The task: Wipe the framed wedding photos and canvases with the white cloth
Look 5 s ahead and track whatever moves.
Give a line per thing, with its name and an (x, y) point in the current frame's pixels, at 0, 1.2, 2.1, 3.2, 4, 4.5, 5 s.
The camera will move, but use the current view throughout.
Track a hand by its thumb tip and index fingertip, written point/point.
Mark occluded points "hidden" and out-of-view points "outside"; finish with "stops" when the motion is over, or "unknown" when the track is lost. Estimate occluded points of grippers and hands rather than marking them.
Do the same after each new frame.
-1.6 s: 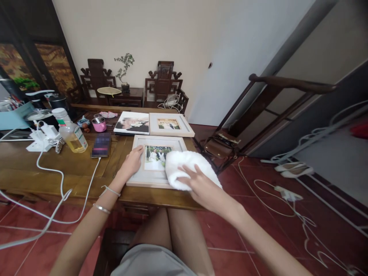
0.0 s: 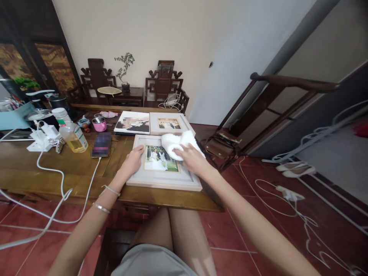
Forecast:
white fluffy cloth: (181, 145) (184, 170) (173, 155) (159, 149) (178, 177) (178, 131) (165, 140)
left hand: (136, 157)/(146, 149) (137, 159)/(146, 151) (137, 158)/(147, 150) (141, 147)/(142, 140) (140, 153)/(143, 150) (136, 157)/(145, 151) (136, 157)/(145, 150)
right hand: (186, 160)/(172, 152) (190, 189)/(170, 178) (173, 170)/(157, 163) (150, 163)/(139, 157) (172, 196)/(158, 185) (178, 147)/(163, 137) (164, 146)/(154, 144)

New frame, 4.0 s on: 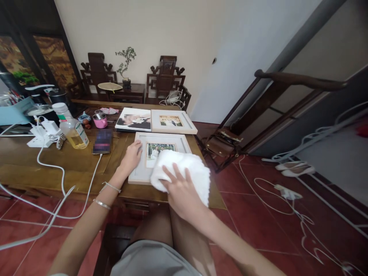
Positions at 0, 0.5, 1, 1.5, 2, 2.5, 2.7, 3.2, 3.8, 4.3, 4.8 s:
white fluffy cloth: (181, 174) (181, 127) (167, 136) (196, 157) (198, 134) (195, 177) (189, 168) (184, 147) (179, 137) (183, 179) (178, 128)
left hand: (141, 149)/(144, 146) (137, 154)/(146, 148) stops
right hand: (174, 193)/(160, 182) (181, 144)/(166, 133) (166, 143)/(156, 141) (198, 169)/(180, 164) (195, 148)/(182, 141) (200, 194)/(176, 184) (191, 186)/(173, 174) (182, 161)/(171, 155) (176, 151)/(167, 142) (189, 198)/(166, 191) (181, 143)/(164, 138)

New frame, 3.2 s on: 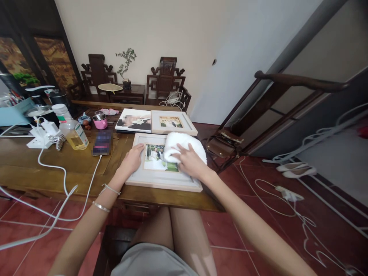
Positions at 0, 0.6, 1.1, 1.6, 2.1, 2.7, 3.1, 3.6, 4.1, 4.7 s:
white fluffy cloth: (185, 149) (179, 139) (183, 181) (178, 130) (182, 184) (176, 142) (175, 175) (162, 160) (200, 170) (204, 170)
right hand: (183, 163)/(171, 156) (176, 153)/(167, 143) (190, 201)/(166, 193) (181, 145)/(164, 140) (197, 205)/(163, 197) (177, 155)/(162, 148) (186, 192)/(159, 184) (163, 176)/(145, 170) (199, 188)/(178, 179) (208, 189)/(186, 181)

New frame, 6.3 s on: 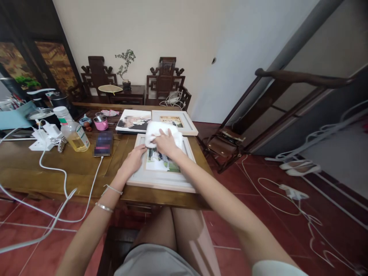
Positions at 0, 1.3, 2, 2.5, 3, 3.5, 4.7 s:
white fluffy cloth: (164, 135) (161, 170) (189, 172) (197, 162) (188, 154) (187, 149) (181, 131)
right hand: (160, 144)/(152, 143) (159, 187)/(143, 182) (187, 193)/(168, 183) (216, 180)/(194, 172) (191, 169)/(175, 162) (192, 165)/(178, 153) (182, 143)/(170, 137)

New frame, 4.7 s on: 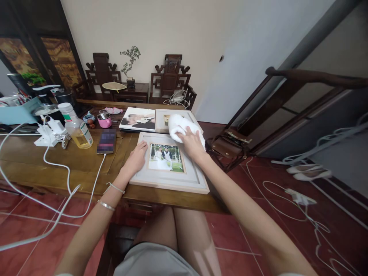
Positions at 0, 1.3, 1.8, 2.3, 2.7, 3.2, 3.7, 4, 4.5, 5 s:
white fluffy cloth: (185, 130) (182, 152) (181, 169) (179, 135) (184, 181) (191, 142) (176, 154) (175, 184) (166, 137) (172, 168)
right hand: (186, 143)/(174, 135) (187, 165)/(165, 161) (194, 187)/(167, 178) (184, 144)/(169, 139) (199, 200)/(167, 193) (194, 155)/(179, 148) (182, 168)/(161, 163) (194, 204)/(162, 197) (166, 148)/(152, 145) (174, 185)/(155, 178)

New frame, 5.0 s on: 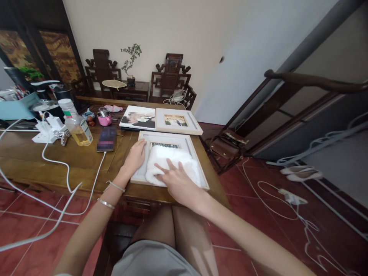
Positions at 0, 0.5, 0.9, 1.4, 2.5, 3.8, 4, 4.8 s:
white fluffy cloth: (173, 166) (195, 143) (158, 132) (200, 146) (195, 174) (184, 170) (191, 141) (179, 161)
right hand: (175, 183)/(155, 176) (208, 160)/(190, 150) (155, 139)/(149, 140) (202, 155)/(188, 156) (205, 196)/(178, 186) (190, 190)/(167, 174) (191, 153)/(177, 141) (184, 177)/(162, 167)

